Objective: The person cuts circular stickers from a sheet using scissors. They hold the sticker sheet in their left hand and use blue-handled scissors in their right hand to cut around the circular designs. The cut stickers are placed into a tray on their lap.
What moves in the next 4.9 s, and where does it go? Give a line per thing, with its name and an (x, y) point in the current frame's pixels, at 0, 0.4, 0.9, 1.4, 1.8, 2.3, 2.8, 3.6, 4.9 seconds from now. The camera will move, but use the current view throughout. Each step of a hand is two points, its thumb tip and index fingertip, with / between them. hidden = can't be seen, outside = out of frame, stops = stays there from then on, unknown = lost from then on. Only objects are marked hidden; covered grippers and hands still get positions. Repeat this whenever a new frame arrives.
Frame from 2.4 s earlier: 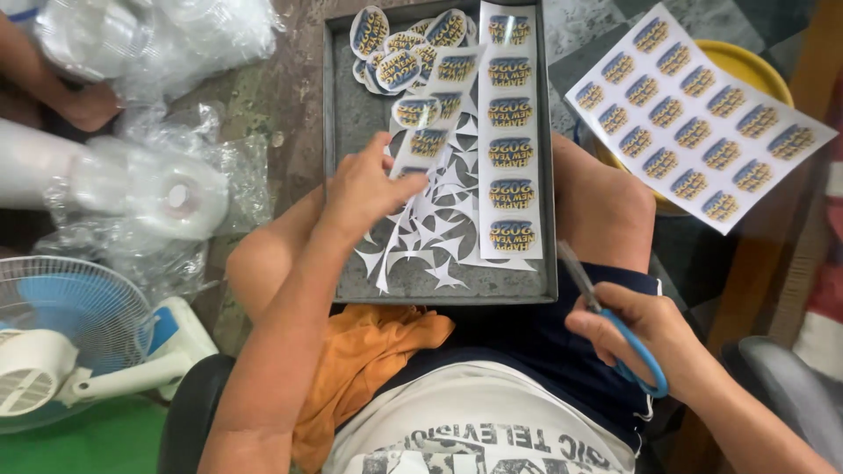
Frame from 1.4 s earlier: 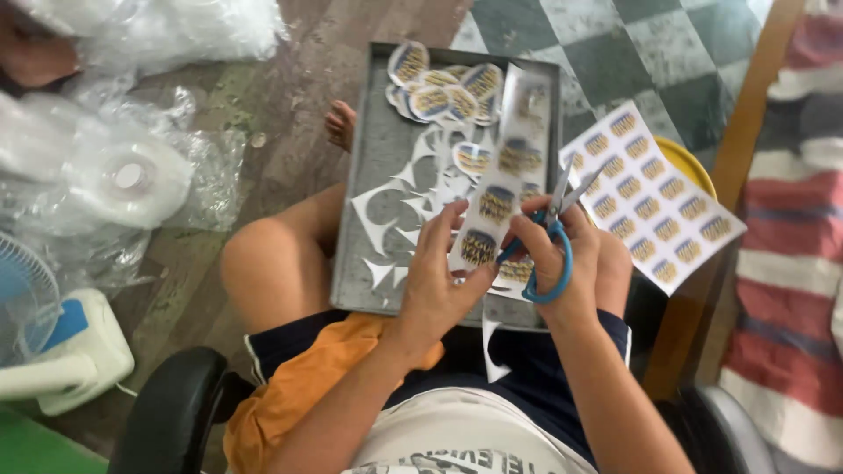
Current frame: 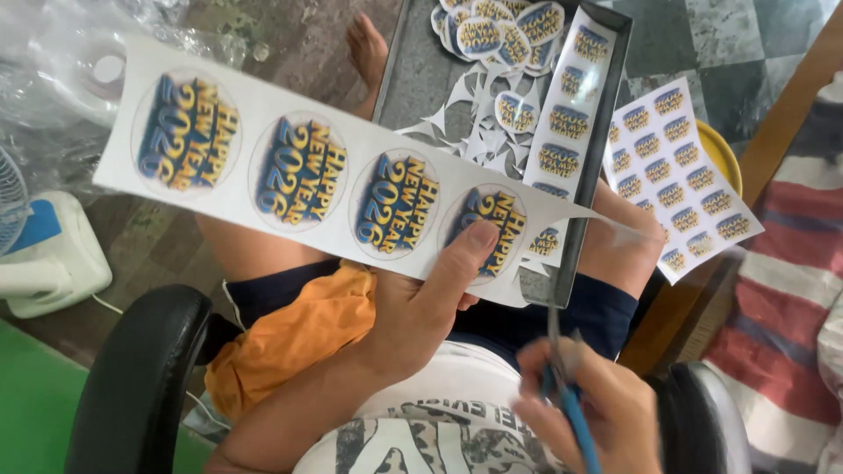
blue-handled scissors: (564, 392) (549, 329) (557, 332) (560, 338) (559, 337) (560, 341) (562, 341) (573, 331) (573, 338)
short strip of round stickers: (323, 171) (357, 173) (348, 227) (348, 243) (348, 245) (345, 247) (333, 229) (347, 212) (356, 190)
left hand: (485, 236)/(487, 222) (512, 236)/(495, 272) (538, 268)/(549, 231) (544, 274)/(566, 243) (544, 273)/(560, 243) (544, 277)/(561, 274) (536, 279)/(559, 259) (547, 296)/(570, 263) (525, 300)/(543, 280)
right hand: (510, 400)/(524, 373) (517, 310)/(523, 306) (534, 324)/(544, 325) (536, 316)/(539, 318) (532, 314)/(553, 344) (534, 320)/(551, 342) (538, 321)/(564, 349) (536, 318)/(587, 344) (536, 315)/(576, 353)

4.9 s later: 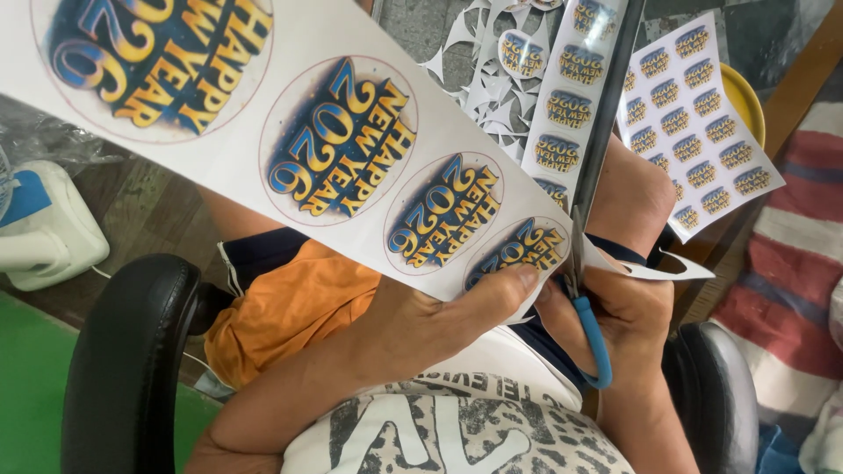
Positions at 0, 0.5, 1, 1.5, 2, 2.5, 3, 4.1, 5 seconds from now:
blue-handled scissors: (581, 303) (583, 300) (568, 293) (544, 269) (569, 279) (580, 283) (579, 295) (590, 297) (603, 295)
short strip of round stickers: (336, 142) (377, 131) (432, 110) (461, 70) (462, 85) (465, 90) (470, 94) (519, 89) (572, 92)
left hand: (530, 264)/(551, 242) (515, 261)/(532, 234) (503, 235)/(511, 217) (493, 200)/(493, 188) (527, 230)/(523, 270) (535, 238)/(535, 260) (526, 254)/(527, 258) (514, 264)/(499, 273) (522, 267)/(469, 286)
right hand: (541, 280)/(584, 319) (536, 279)/(550, 294) (524, 298)/(536, 290) (510, 275)/(502, 262) (536, 322)/(534, 281) (547, 325)/(544, 273) (542, 324)/(553, 300) (550, 335)/(588, 306) (562, 329)/(571, 296)

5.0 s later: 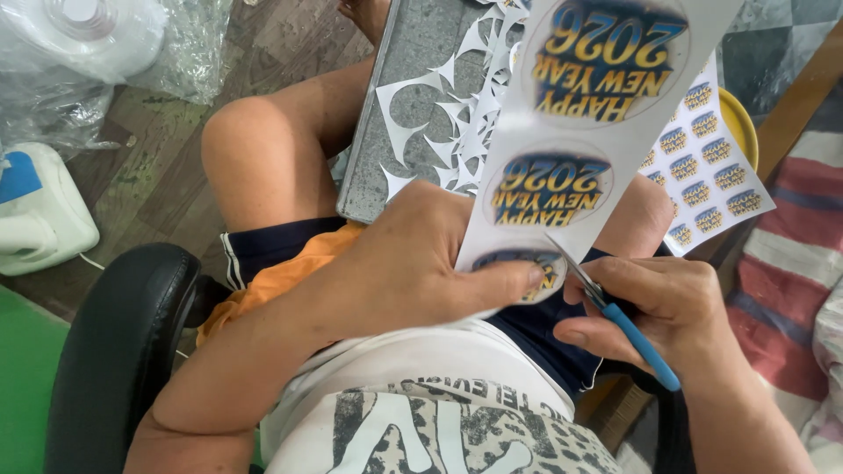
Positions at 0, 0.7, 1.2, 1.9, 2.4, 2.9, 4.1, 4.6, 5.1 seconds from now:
blue-handled scissors: (606, 305) (555, 293) (574, 300) (579, 310) (586, 315) (589, 315) (530, 299) stops
short strip of round stickers: (590, 105) (639, 99) (676, 107) (680, 149) (693, 171) (677, 184) (535, 197) (582, 202) (578, 197)
left hand: (532, 274)/(479, 291) (518, 212)/(496, 220) (541, 239)/(522, 239) (531, 252)/(517, 252) (532, 261)/(518, 261) (526, 266)/(521, 265) (480, 207)/(474, 222) (511, 241)/(495, 256) (499, 237)/(478, 260)
right hand: (565, 338)/(574, 305) (520, 294)/(519, 287) (540, 314)/(545, 304) (534, 323)/(607, 333) (543, 331)/(586, 321) (544, 335)/(587, 321) (521, 337)/(495, 299) (525, 368)/(522, 304) (516, 382)/(521, 305)

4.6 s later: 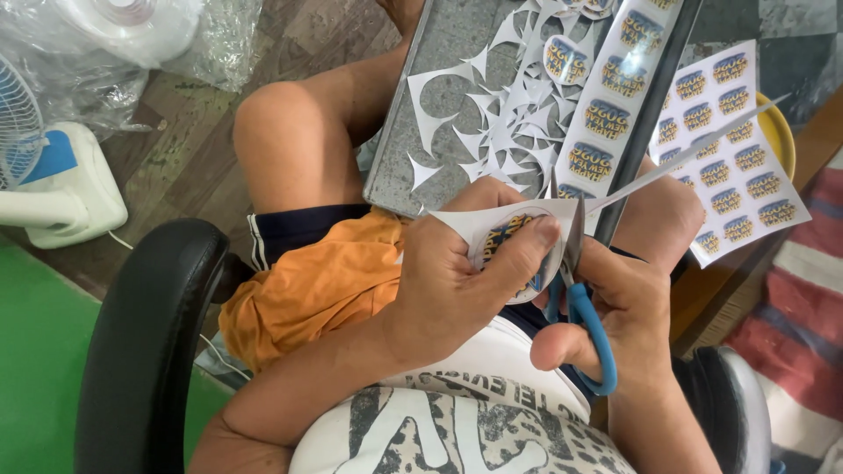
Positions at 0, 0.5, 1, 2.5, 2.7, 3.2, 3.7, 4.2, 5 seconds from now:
blue-handled scissors: (573, 290) (569, 289) (567, 292) (566, 269) (584, 266) (654, 291) (628, 293) (624, 295) (618, 291)
short strip of round stickers: (626, 188) (623, 182) (626, 192) (624, 194) (650, 197) (743, 176) (733, 174) (717, 194) (697, 215)
left hand: (549, 225)/(530, 241) (538, 220)/(513, 244) (540, 226)/(512, 249) (547, 209)/(534, 221) (560, 188)/(552, 212) (641, 186)/(620, 208) (604, 196)/(582, 224) (607, 201)/(592, 229) (594, 211)/(581, 229)
right hand: (556, 355)/(549, 295) (547, 368)/(549, 295) (556, 356)/(549, 304) (539, 316)/(553, 279) (560, 309)/(548, 260) (693, 372)/(601, 316) (623, 372)/(584, 296) (629, 383)/(586, 307) (630, 366)/(602, 320)

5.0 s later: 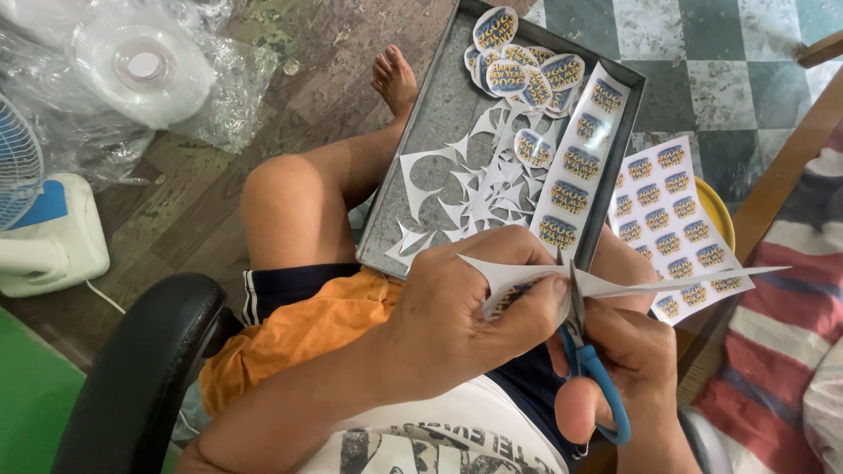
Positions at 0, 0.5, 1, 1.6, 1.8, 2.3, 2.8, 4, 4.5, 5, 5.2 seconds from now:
blue-handled scissors: (580, 348) (566, 346) (572, 338) (576, 333) (574, 333) (577, 337) (556, 322) (533, 258) (543, 276) (617, 277) (659, 287)
short strip of round stickers: (630, 287) (616, 267) (617, 262) (622, 256) (623, 257) (635, 284) (600, 275) (482, 204) stops
round Happy New Year sticker: hidden hidden hidden hidden hidden hidden (498, 273) (475, 253) (497, 255) (555, 250) (618, 253)
left hand: (554, 281)/(545, 294) (553, 282)/(555, 285) (550, 279)/(548, 288) (555, 286)/(564, 278) (554, 284)/(562, 284) (553, 288)/(556, 308) (524, 276)/(515, 278) (496, 260)/(465, 254) (501, 235)/(497, 244) (424, 186)/(426, 186) (326, 149)/(319, 150)
right hand: (588, 412)/(570, 375) (573, 405)/(543, 364) (572, 401)/(546, 356) (576, 393)/(558, 348) (576, 393)/(556, 351) (577, 400)/(563, 352) (556, 375)/(548, 340) (495, 259)/(498, 247) (511, 268)/(519, 256) (579, 259)/(590, 257) (631, 262)/(639, 266)

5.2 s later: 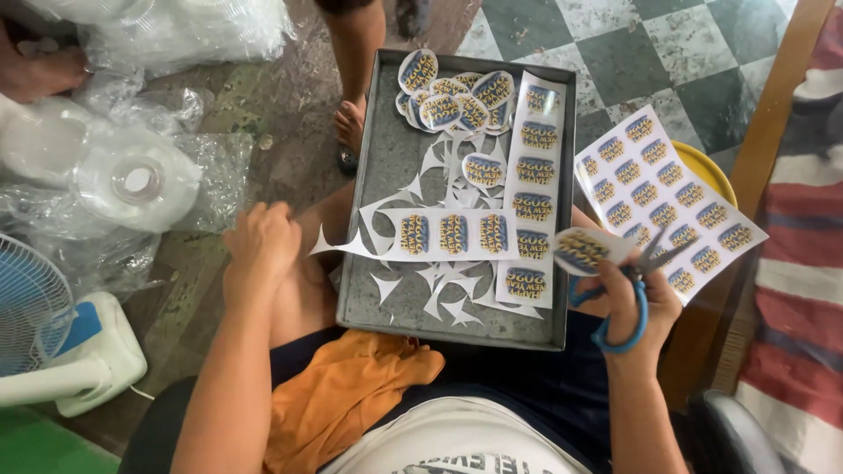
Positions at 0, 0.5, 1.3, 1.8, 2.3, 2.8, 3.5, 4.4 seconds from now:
blue-handled scissors: (632, 276) (622, 286) (618, 287) (613, 286) (610, 281) (614, 285) (609, 286) (602, 284)
round Happy New Year sticker: (584, 252) (583, 260) (579, 262) (577, 261) (573, 259) (574, 264) (570, 264) (556, 279)
gray rectangular tray: (460, 195) (460, 195) (460, 195) (460, 195) (460, 195) (460, 195) (460, 195) (458, 178)
left hand: (291, 220)/(288, 221) (335, 209)/(328, 197) (319, 203)/(313, 196) (321, 194)/(316, 199) (317, 174)/(319, 169) (446, 185)/(453, 165) (483, 210)/(468, 183) (406, 245)/(409, 250)
right hand: (598, 258)/(608, 259) (598, 269)/(604, 275) (594, 270)/(598, 278) (593, 273)/(597, 277) (590, 268)/(595, 272) (591, 276)/(596, 280) (587, 275)/(592, 280) (581, 268)/(591, 262)

